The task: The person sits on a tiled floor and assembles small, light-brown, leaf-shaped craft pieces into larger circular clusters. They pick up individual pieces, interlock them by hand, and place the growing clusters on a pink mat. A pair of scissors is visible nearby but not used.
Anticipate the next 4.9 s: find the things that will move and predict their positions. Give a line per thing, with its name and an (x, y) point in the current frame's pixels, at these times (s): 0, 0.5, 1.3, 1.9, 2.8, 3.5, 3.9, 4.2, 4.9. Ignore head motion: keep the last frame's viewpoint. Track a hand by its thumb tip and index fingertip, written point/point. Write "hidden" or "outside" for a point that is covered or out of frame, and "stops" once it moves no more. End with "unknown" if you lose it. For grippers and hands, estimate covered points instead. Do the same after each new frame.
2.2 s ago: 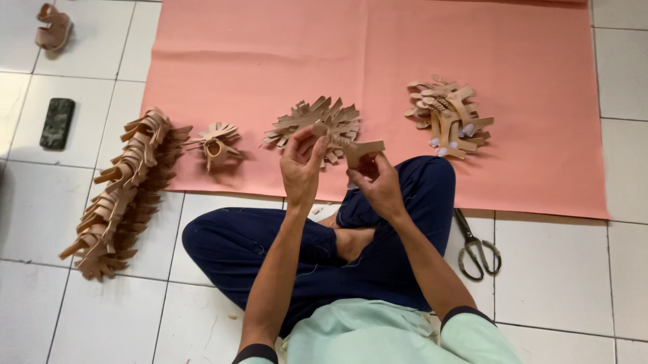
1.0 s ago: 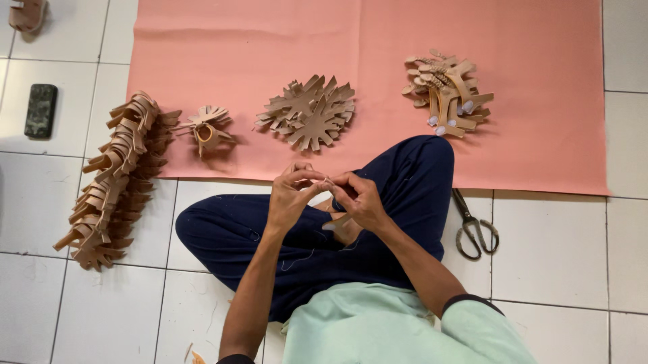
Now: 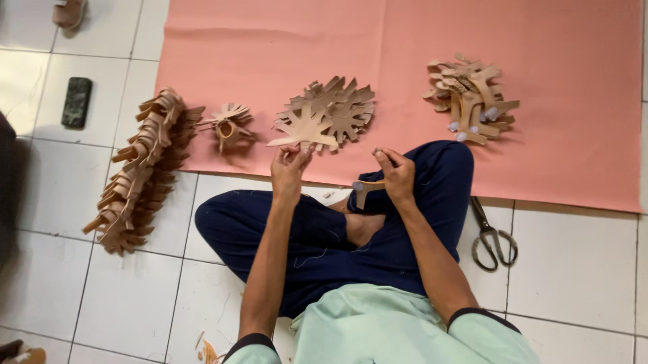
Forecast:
tan T-shaped strap with white fastener dots: (369, 188) (354, 243) (361, 231) (338, 239) (378, 245) (379, 236) (372, 237) (375, 232) (382, 243)
tan leaf-shaped cutout: (306, 131) (296, 161) (288, 161) (297, 170) (305, 179) (296, 195) (299, 194) (308, 184) (304, 202)
left hand: (305, 148)/(298, 147) (303, 191)/(298, 169) (277, 180)/(290, 171) (304, 190)/(300, 177) (314, 194)/(309, 187) (316, 205)/(313, 189) (316, 205)/(313, 186) (322, 202)/(317, 184) (324, 210)/(324, 199)
right hand: (375, 147)/(372, 144) (338, 181)/(334, 177) (351, 167)/(357, 153) (327, 198)/(326, 181) (328, 198)/(331, 193) (326, 206)/(329, 193) (330, 206)/(335, 201) (331, 191)/(337, 185) (338, 209)/(338, 200)

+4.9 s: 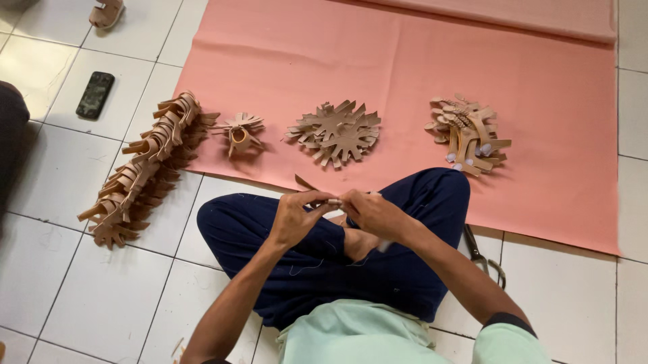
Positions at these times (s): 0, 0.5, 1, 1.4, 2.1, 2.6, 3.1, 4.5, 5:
tan T-shaped strap with white fastener dots: (383, 244) (375, 227) (384, 248) (386, 243) (376, 244) (374, 239) (370, 240) (358, 250) (372, 226)
tan leaf-shaped cutout: (319, 193) (335, 168) (325, 175) (340, 183) (335, 186) (347, 184) (358, 182) (348, 179) (348, 186)
left hand: (333, 206)/(334, 196) (338, 191)/(339, 173) (346, 192)/(336, 183) (348, 202)/(348, 186) (345, 202)/(340, 181) (344, 195)/(344, 181) (342, 195)/(335, 197) (347, 186)/(343, 183) (327, 184)/(328, 183)
right hand: (345, 209)/(345, 201) (347, 195)/(350, 185) (352, 194)/(352, 180) (357, 197)/(361, 184) (353, 198)/(353, 186) (349, 198)/(350, 178) (348, 200)/(346, 183) (350, 194)/(349, 180) (352, 198)/(355, 184)

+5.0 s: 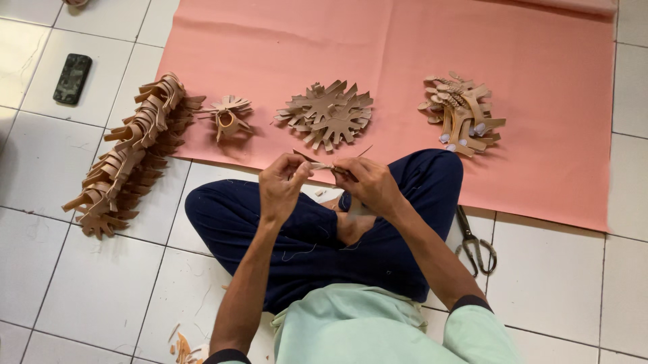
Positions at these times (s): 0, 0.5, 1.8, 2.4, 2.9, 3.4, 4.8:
tan T-shaped strap with white fastener dots: (354, 206) (349, 215) (320, 181) (317, 170) (323, 189) (314, 182) (230, 126)
tan leaf-shaped cutout: (329, 165) (310, 150) (315, 137) (316, 140) (318, 162) (308, 160) (226, 112)
left hand: (307, 163)/(309, 162) (339, 193)/(338, 174) (309, 176)/(315, 169) (322, 178)/(323, 171) (295, 178)/(310, 176) (290, 178)/(287, 174) (257, 116)/(249, 111)
right hand: (333, 177)/(335, 162) (340, 160)/(332, 156) (332, 163)/(327, 153) (327, 173)/(330, 161) (329, 174)/(323, 166) (299, 178)/(293, 167) (332, 129)/(335, 121)

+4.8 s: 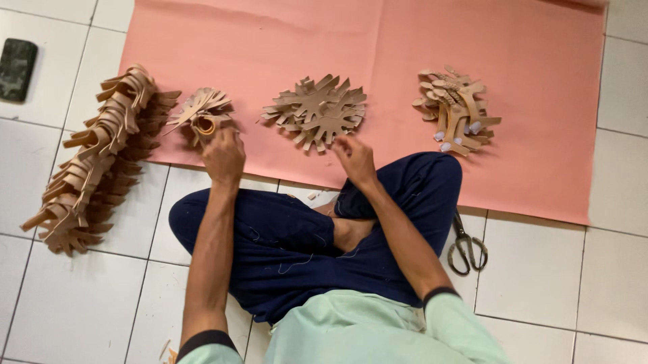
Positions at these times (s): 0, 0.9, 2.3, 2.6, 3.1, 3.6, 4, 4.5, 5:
tan T-shaped strap with white fastener dots: (472, 109) (472, 109) (339, 190) (347, 231) (336, 223) (346, 215) (345, 220) (354, 237) (359, 218)
tan leaf-shaped cutout: (330, 120) (330, 120) (330, 120) (330, 120) (330, 120) (324, 134) (310, 136) (318, 149) (318, 165)
left hand: (239, 127)/(230, 121) (368, 103)/(361, 98) (326, 178)/(325, 171) (329, 190)/(327, 186) (348, 191)/(345, 181) (330, 142)/(322, 141) (306, 171)/(306, 155) (315, 202)/(313, 182) (324, 210)/(323, 193)
right hand: (330, 143)/(333, 133) (454, 91)/(455, 94) (329, 187)/(335, 166) (335, 197)/(338, 183) (353, 197)/(350, 191) (371, 182)/(367, 183) (355, 185)/(352, 183) (343, 209)/(336, 203) (336, 207)/(334, 197)

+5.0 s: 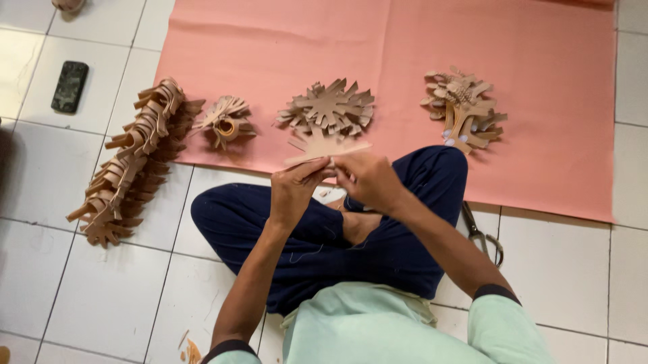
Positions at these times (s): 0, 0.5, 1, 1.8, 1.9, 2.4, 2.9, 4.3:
tan T-shaped strap with white fastener dots: (369, 207) (388, 220) (397, 218) (393, 215) (393, 215) (361, 203) (363, 209) (362, 211)
tan leaf-shaped cutout: (326, 149) (332, 144) (337, 160) (329, 168) (323, 165) (324, 149) (331, 160) (320, 163)
left hand: (327, 173)/(325, 158) (340, 166)/(333, 156) (344, 186)/(345, 172) (342, 187)/(343, 171) (340, 186)/(338, 166) (335, 174)/(329, 159) (340, 182)/(334, 164) (344, 187)/(339, 171)
right hand: (339, 173)/(337, 164) (347, 170)/(356, 159) (356, 191)/(359, 182) (351, 185)/(353, 176) (354, 187)/(359, 179) (345, 175)/(343, 157) (347, 179)/(345, 168) (348, 181)/(348, 171)

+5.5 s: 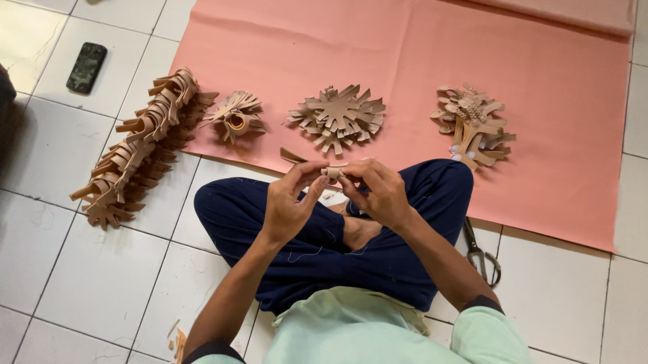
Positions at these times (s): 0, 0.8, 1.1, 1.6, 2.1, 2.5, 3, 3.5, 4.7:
tan T-shaped strap with white fastener dots: (356, 207) (355, 237) (348, 222) (374, 228) (371, 230) (357, 212) (374, 227) (352, 205) (333, 181)
tan leaf-shaped cutout: (319, 164) (332, 176) (325, 160) (341, 159) (342, 164) (335, 163) (333, 163) (340, 154) (327, 155)
left hand: (329, 181)/(326, 161) (334, 186)/(324, 179) (337, 182)/(333, 170) (333, 182)/(327, 175) (339, 180)/(336, 174) (340, 177)/(333, 173) (328, 172)/(324, 173) (333, 165)/(327, 153) (326, 179)/(332, 176)
right hand: (339, 181)/(343, 170) (334, 195)/(339, 179) (336, 185)/(342, 170) (343, 188)/(349, 177) (341, 188)/(340, 170) (340, 183)/(345, 165) (344, 181)/(347, 166) (346, 177)/(343, 174) (344, 173)/(342, 163)

